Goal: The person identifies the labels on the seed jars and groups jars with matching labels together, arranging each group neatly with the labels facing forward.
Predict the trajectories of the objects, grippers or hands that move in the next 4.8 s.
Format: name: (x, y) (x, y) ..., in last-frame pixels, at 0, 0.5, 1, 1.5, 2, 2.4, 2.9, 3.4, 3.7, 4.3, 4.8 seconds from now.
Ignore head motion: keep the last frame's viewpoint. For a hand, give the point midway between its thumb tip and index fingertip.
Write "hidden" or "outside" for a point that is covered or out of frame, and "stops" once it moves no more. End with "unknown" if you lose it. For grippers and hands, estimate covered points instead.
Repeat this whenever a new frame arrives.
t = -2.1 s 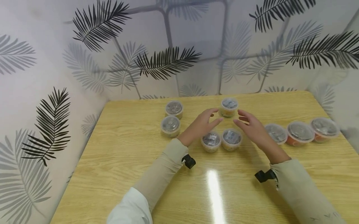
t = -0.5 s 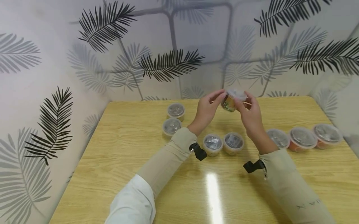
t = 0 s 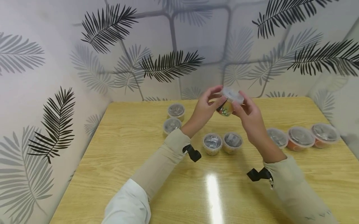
small seed jar with orange and black label: (229, 102) (226, 109) (222, 111) (222, 115) (220, 114) (218, 118) (216, 119) (215, 120) (216, 121) (205, 126) (197, 131)
left hand: (222, 94) (219, 100) (213, 103) (214, 105) (210, 106) (212, 109) (208, 110) (208, 112) (208, 113) (199, 117) (194, 124)
right hand: (233, 98) (231, 103) (229, 105) (226, 108) (227, 109) (224, 112) (223, 113) (222, 114) (221, 115) (209, 121) (199, 126)

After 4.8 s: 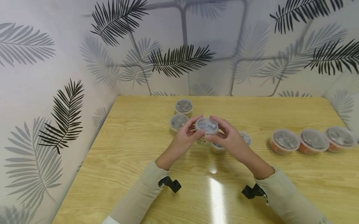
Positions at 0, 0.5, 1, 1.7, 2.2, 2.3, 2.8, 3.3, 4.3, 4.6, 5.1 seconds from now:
small seed jar with orange and black label: (206, 130) (201, 133) (199, 136) (201, 140) (201, 143) stops
left hand: (202, 122) (195, 125) (192, 129) (193, 134) (194, 137) (194, 137) (181, 130) (173, 121) (173, 116) (173, 116) (175, 119)
right hand: (208, 124) (204, 128) (198, 131) (197, 137) (196, 140) (196, 140) (193, 131) (188, 126) (185, 120) (186, 117) (182, 122)

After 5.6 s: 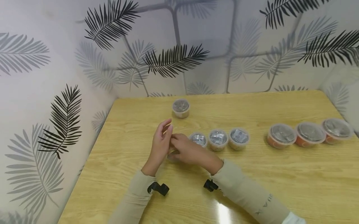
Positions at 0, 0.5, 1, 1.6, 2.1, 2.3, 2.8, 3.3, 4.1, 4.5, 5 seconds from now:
small seed jar with clear lid: (173, 154) (173, 155) (172, 154) (171, 156) (170, 149) (170, 149) (172, 147) stops
small seed jar with clear lid: (181, 108) (181, 108) (181, 108) (181, 108) (181, 108) (181, 108) (181, 108) (181, 108) (181, 108) (175, 108) (168, 104)
left hand: (174, 122) (175, 124) (173, 126) (173, 126) (171, 128) (172, 128) (171, 121) (173, 110) (176, 108) (172, 105) (163, 100)
right hand: (170, 146) (169, 144) (169, 140) (170, 143) (171, 135) (172, 134) (176, 125) (185, 108) (186, 105) (182, 102) (176, 99)

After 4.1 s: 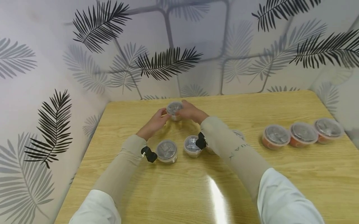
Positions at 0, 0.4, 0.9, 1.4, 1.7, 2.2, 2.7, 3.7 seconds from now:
small seed jar with clear lid: (175, 111) (169, 111) (162, 108) (158, 109) (152, 114) (144, 128) (138, 141) hidden
left hand: (171, 111) (167, 107) (156, 103) (151, 103) (148, 107) (141, 123) (136, 137) unknown
right hand: (180, 107) (177, 105) (170, 102) (159, 104) (156, 108) (150, 122) (145, 136) unknown

